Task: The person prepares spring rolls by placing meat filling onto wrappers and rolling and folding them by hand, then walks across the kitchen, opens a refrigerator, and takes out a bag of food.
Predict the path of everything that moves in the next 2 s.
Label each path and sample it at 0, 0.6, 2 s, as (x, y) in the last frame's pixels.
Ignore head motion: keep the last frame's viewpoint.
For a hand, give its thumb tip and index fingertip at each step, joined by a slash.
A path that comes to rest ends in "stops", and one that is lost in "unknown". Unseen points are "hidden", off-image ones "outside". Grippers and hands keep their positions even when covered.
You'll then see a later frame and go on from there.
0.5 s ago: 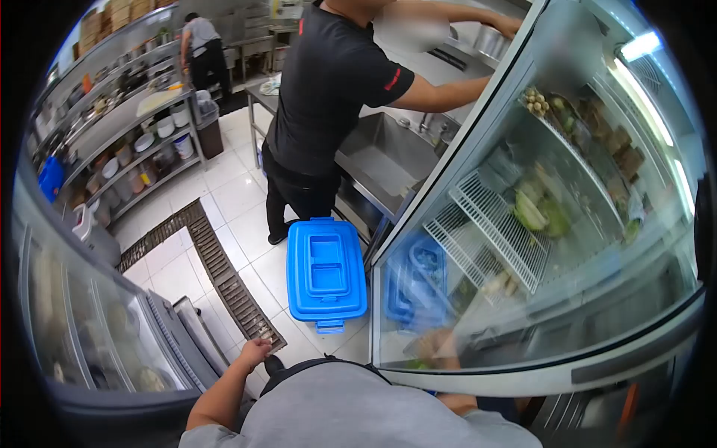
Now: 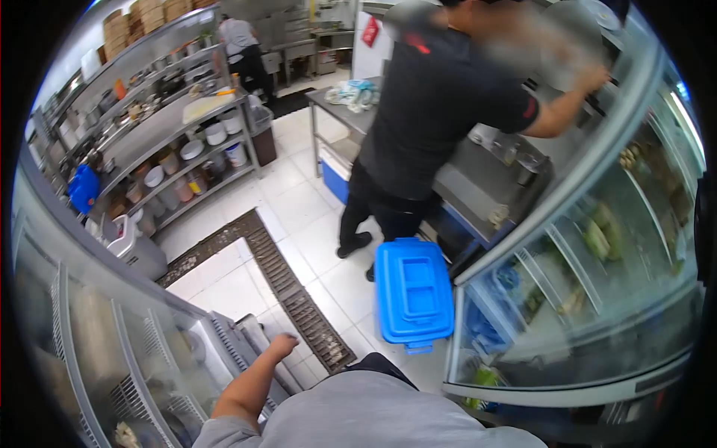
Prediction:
clear plastic bag of meat filling: hidden (285, 185) (103, 220)
left hand: (300, 343)/(297, 341) (255, 210)/(265, 215) (95, 239)/(100, 234)
right hand: (447, 357)/(455, 357) (289, 198)/(291, 201) (98, 200)/(101, 203)

